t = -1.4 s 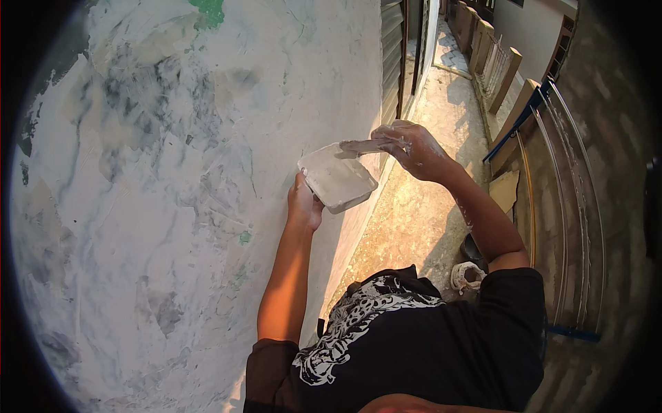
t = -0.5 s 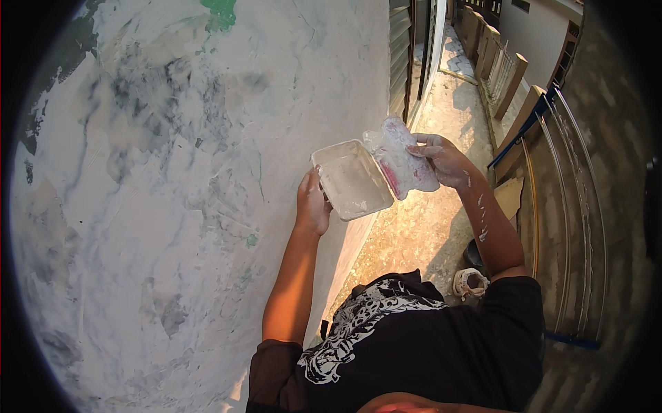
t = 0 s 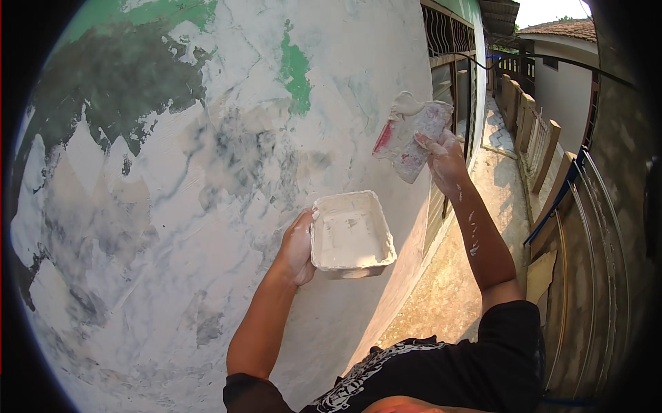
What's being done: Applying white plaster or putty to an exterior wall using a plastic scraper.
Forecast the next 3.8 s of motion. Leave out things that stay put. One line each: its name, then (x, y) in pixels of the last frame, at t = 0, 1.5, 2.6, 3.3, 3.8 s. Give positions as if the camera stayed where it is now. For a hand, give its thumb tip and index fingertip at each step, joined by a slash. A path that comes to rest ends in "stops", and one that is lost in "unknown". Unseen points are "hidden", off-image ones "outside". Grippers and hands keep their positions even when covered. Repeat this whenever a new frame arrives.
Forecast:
white plastic plaster tub: (352, 233) (309, 251) (306, 243) (304, 236) (298, 247)
plaster-covered red plastic scraper: (412, 135) (330, 147) (315, 28) (326, 79) (335, 94)
left hand: (314, 210)/(332, 210) (277, 228)/(300, 229) (276, 224)/(302, 222) (272, 216)/(299, 212) (268, 232)/(289, 228)
right hand: (418, 136)/(414, 123) (342, 152)/(314, 140) (326, 43)/(311, 24) (328, 105)/(315, 72) (348, 109)/(337, 89)

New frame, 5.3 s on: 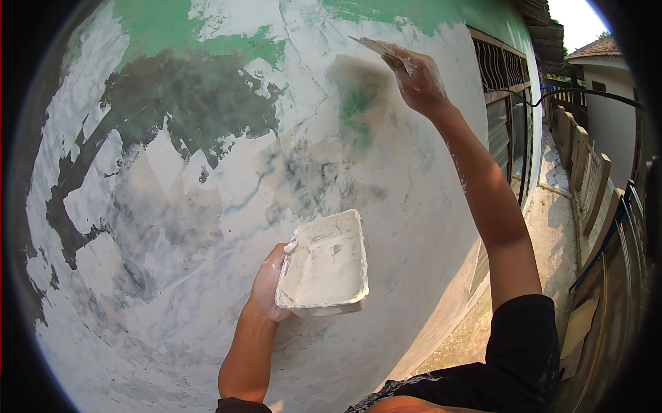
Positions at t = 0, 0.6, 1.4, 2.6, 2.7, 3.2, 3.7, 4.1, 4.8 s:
white plastic plaster tub: (324, 263) (291, 280) (304, 280) (299, 292) (299, 292) (287, 310) (251, 358) (236, 396) outside
plaster-covered red plastic scraper: (382, 52) (377, 115) (399, 84) (358, 167) (382, 114) (331, 215) (270, 277) (245, 352) (252, 390)
left hand: (290, 245)/(317, 241) (256, 262)/(283, 253) (265, 265)/(293, 255) (255, 277)/(282, 268) (257, 277)/(284, 267) (241, 295)/(266, 287) (210, 362)/(218, 347) outside/(205, 403) outside
right hand: (386, 60)/(379, 43) (383, 137)/(370, 116) (399, 96)/(393, 80) (372, 181)/(360, 162) (393, 132)/(387, 113) (346, 227)/(320, 212) (278, 272)/(274, 272) (253, 354)/(253, 350) (273, 395)/(248, 390)

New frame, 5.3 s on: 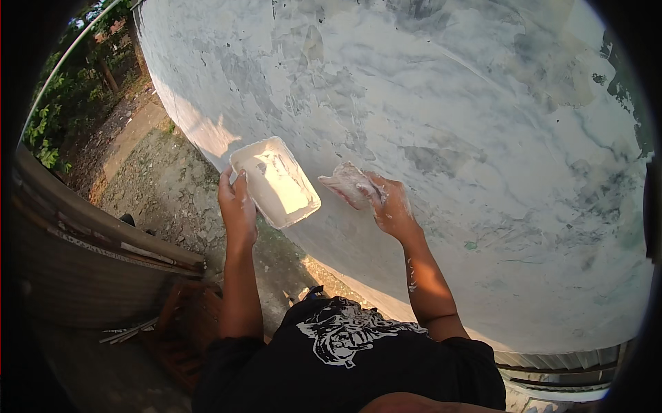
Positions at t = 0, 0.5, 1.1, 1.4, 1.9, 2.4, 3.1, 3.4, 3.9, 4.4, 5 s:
white plastic plaster tub: (275, 183) (295, 202) (285, 192) (282, 199) (288, 196) (269, 144) (400, 84) (478, 55) (509, 54) (510, 58) (489, 22)
plaster-covered red plastic scraper: (351, 185) (310, 165) (320, 198) (326, 210) (327, 194) (365, 159) hidden hidden (635, 121) hidden hidden
left hand: (239, 172)/(238, 165) (270, 177)/(262, 166) (255, 175)/(260, 172) (255, 178)/(264, 179) (256, 178)/(267, 180) (224, 128)/(242, 124) (389, 28)/(420, 49) (477, 2)/(497, 37) (505, 2)/(524, 36) (519, 8)/(527, 42) outside/(504, 0)
right hand: (364, 190)/(361, 173) (313, 172)/(302, 162) (319, 194)/(317, 188) (319, 196)/(318, 184) (318, 176)/(315, 179) (363, 143)/(354, 141) unknown

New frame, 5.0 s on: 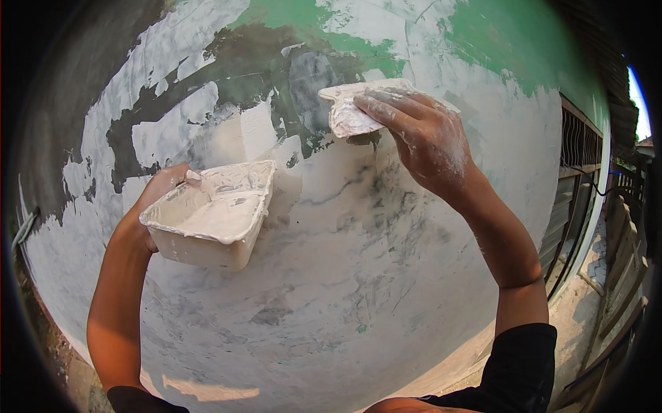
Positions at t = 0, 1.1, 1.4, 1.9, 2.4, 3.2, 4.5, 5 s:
white plastic plaster tub: (212, 213) (227, 210) (226, 207) (249, 214) (251, 223) (221, 224) (191, 260) (185, 256)
plaster-covered red plastic scraper: (372, 105) (383, 162) (384, 135) (383, 215) (383, 125) (366, 196) (330, 161) (330, 97)
left hand: (193, 173)/(211, 185) (211, 166)/(226, 178) (210, 165)/(219, 178) (223, 167)/(231, 178) (232, 181)/(242, 191) (202, 189)/(217, 196) (167, 232)/(184, 238) (159, 226)/(178, 231)
right hand: (390, 120)/(362, 101) (382, 179)/(362, 162) (397, 154)/(376, 130) (399, 232)/(383, 211) (390, 144)/(367, 118) (369, 223)/(350, 198) (329, 188)/(304, 160) (327, 122)/(308, 96)

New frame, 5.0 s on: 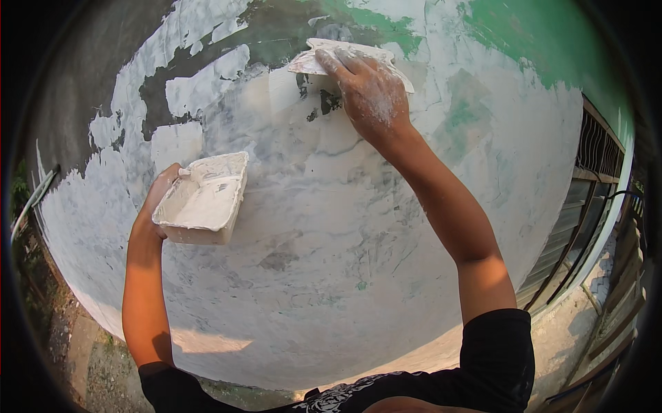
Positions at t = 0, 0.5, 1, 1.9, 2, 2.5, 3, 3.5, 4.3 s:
white plastic plaster tub: (203, 198) (195, 202) (185, 206) (191, 201) (187, 204) (179, 214) (167, 224) (161, 248) (158, 277)
plaster-covered red plastic scraper: (350, 62) (342, 109) (334, 141) (336, 82) (316, 133) (360, 37) (309, 204) (291, 224) (252, 236)
left hand: (182, 170)/(199, 176) (176, 174)/(196, 179) (165, 177)/(186, 178) (167, 169)/(187, 173) (164, 169)/(180, 172) (157, 180)/(179, 180) (143, 194)/(159, 197) (139, 222)/(152, 224) (128, 252)/(145, 250)
right hand: (346, 84)/(330, 60) (347, 137)/(317, 104) (334, 165)/(319, 138) (333, 116)/(319, 85) (315, 165)/(296, 135) (362, 51)/(343, 29) (311, 226)/(291, 207) (290, 242)/(276, 227) (253, 249)/(236, 232)

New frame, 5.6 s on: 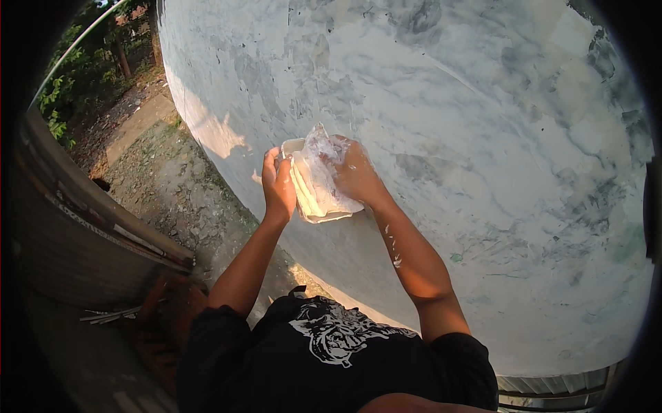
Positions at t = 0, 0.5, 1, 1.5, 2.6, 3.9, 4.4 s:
white plastic plaster tub: (316, 188) (295, 176) (272, 161) (312, 46) outside outside outside
plaster-covered red plastic scraper: (326, 168) (335, 162) (342, 152) outside hidden hidden (563, 108)
left hand: (287, 158)/(285, 148) (259, 158)/(265, 149) (231, 137)/(247, 131) (299, 7)/(341, 21) outside outside outside
right hand: (324, 161)/(332, 141) (343, 144)/(344, 139) (357, 133)/(355, 127) outside unknown

